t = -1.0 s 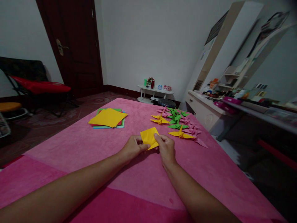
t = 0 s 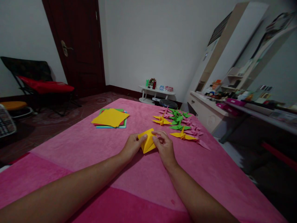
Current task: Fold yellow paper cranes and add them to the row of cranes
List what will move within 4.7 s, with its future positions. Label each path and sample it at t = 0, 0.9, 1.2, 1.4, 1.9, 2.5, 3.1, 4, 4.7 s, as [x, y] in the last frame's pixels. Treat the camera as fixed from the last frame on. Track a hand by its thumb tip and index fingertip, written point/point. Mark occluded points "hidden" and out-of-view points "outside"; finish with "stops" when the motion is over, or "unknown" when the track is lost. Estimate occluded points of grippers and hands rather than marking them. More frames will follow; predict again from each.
folded yellow origami paper: [148, 141] [148, 136] [151, 135] [151, 136] [151, 136] [151, 136] [151, 136] [152, 134] [151, 144]
left hand: [147, 135]/[149, 142] [150, 140]/[150, 139] [150, 141]/[150, 141] [151, 142]/[149, 142] [151, 142]/[149, 142] [150, 142]/[149, 143] [150, 142]/[148, 142] [150, 141]/[150, 140] [148, 148]/[150, 138]
right hand: [155, 137]/[153, 133] [153, 140]/[153, 138] [157, 139]/[159, 129] [157, 139]/[161, 126] [158, 138]/[160, 127] [159, 137]/[159, 128] [160, 136]/[159, 128] [154, 139]/[153, 135] [154, 148]/[151, 146]

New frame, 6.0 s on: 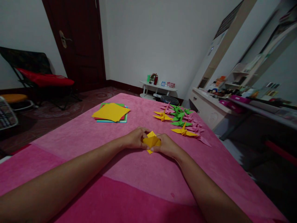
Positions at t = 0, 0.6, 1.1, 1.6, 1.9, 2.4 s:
left hand: [149, 150]/[149, 147] [143, 148]/[144, 150] [148, 151]/[149, 148] [149, 151]/[151, 139] [149, 152]/[151, 142] [148, 151]/[152, 139]
right hand: [152, 150]/[151, 147] [158, 152]/[158, 151] [157, 152]/[157, 151] [155, 154]/[154, 150] stops

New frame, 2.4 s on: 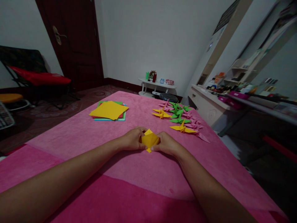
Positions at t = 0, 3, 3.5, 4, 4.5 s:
right hand: [152, 150]/[153, 147] [155, 155]/[153, 151] [155, 154]/[155, 152] [154, 149]/[153, 147] [156, 144]/[153, 143]

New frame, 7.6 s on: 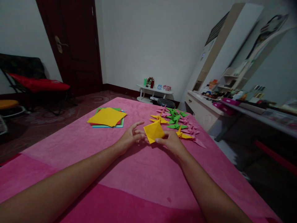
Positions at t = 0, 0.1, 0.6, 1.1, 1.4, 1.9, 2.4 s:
folded yellow origami paper: [154, 131] [154, 131] [153, 134] [151, 136] [151, 135] [150, 134] [146, 141]
left hand: [146, 136]/[146, 124] [146, 138]/[147, 125] [153, 151]/[157, 141] [153, 147]/[156, 142] [153, 145]/[154, 140] [146, 139]/[152, 138] [147, 145]/[151, 139]
right hand: [155, 140]/[155, 139] [156, 140]/[155, 139] [158, 144]/[155, 145] [157, 145]/[155, 144] [154, 144]/[150, 142] [152, 142]/[147, 141] [154, 146]/[145, 144]

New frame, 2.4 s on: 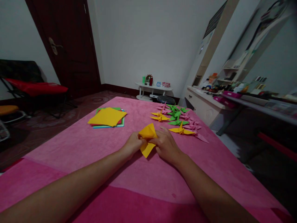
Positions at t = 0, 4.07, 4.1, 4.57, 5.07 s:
folded yellow origami paper: [148, 139] [150, 142] [150, 143] [153, 139] [155, 138]
left hand: [149, 143]/[152, 137] [145, 143]/[149, 139] [145, 143]/[149, 139] [148, 135]/[152, 135] [151, 138]/[155, 139]

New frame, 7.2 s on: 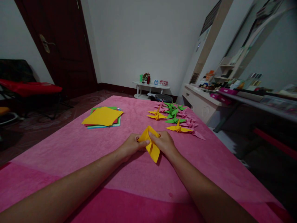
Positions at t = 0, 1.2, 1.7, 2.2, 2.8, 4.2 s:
folded yellow origami paper: [151, 142] [152, 144] [151, 145] [150, 142] [148, 154] [152, 160]
left hand: [152, 142]/[151, 145] [152, 144]/[153, 146] [152, 146]/[153, 146] [149, 142]/[149, 145] [148, 142]/[149, 142] [151, 165]/[153, 159]

